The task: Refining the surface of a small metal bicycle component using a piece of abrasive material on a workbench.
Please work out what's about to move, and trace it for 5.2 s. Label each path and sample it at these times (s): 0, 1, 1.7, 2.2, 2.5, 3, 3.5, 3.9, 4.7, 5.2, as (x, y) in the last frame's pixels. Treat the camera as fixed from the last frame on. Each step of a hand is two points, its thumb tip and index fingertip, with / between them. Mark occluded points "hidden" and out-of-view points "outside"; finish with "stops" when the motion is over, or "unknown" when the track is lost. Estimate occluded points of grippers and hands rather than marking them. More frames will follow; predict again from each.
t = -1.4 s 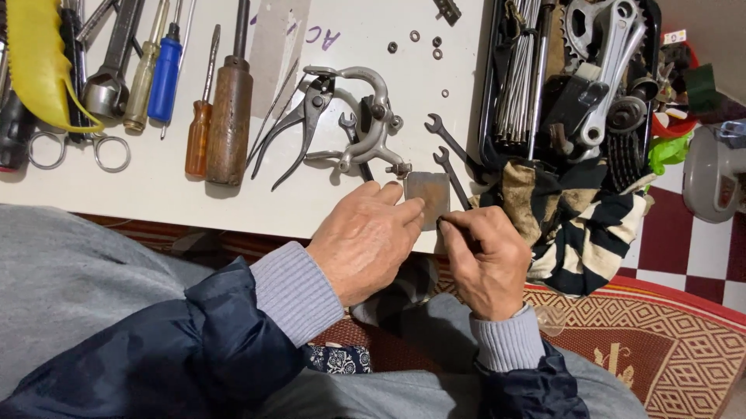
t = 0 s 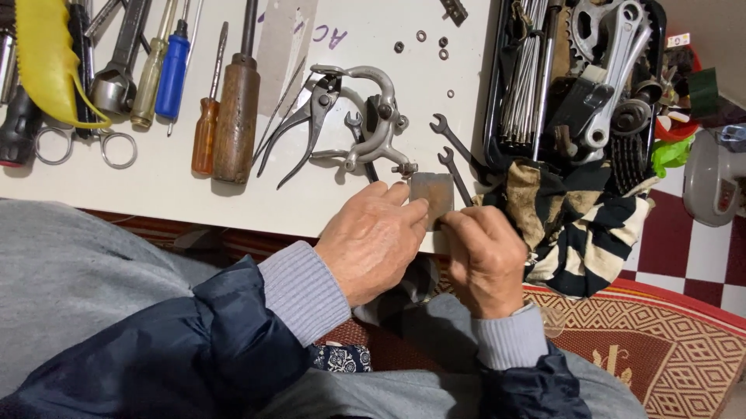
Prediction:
small dark metal bicycle part: (442, 221) (481, 227) (446, 220) (445, 224) (445, 222) (443, 221) (443, 220) (442, 224) stops
left hand: (408, 232)/(414, 224) (405, 239)/(411, 228) (409, 233)/(413, 227) (409, 233)/(411, 230) (409, 233)/(410, 230) (412, 233)/(410, 232) stops
right hand: (451, 218)/(442, 220) (493, 229)/(480, 219) (443, 223)/(443, 219) (442, 227)/(443, 224) (444, 227)/(444, 223) (446, 226)/(444, 220) (442, 223)/(447, 219) (438, 227)/(443, 224) stops

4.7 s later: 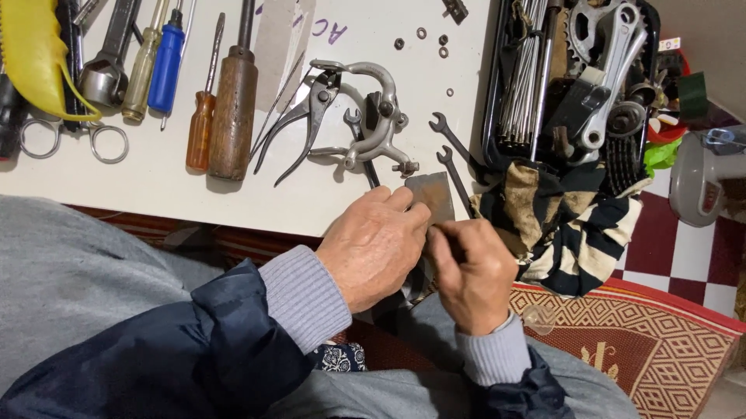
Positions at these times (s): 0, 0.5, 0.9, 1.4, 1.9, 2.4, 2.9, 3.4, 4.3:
small dark metal bicycle part: (435, 228) (434, 227) (435, 226) (436, 227) hidden hidden hidden (447, 220) hidden

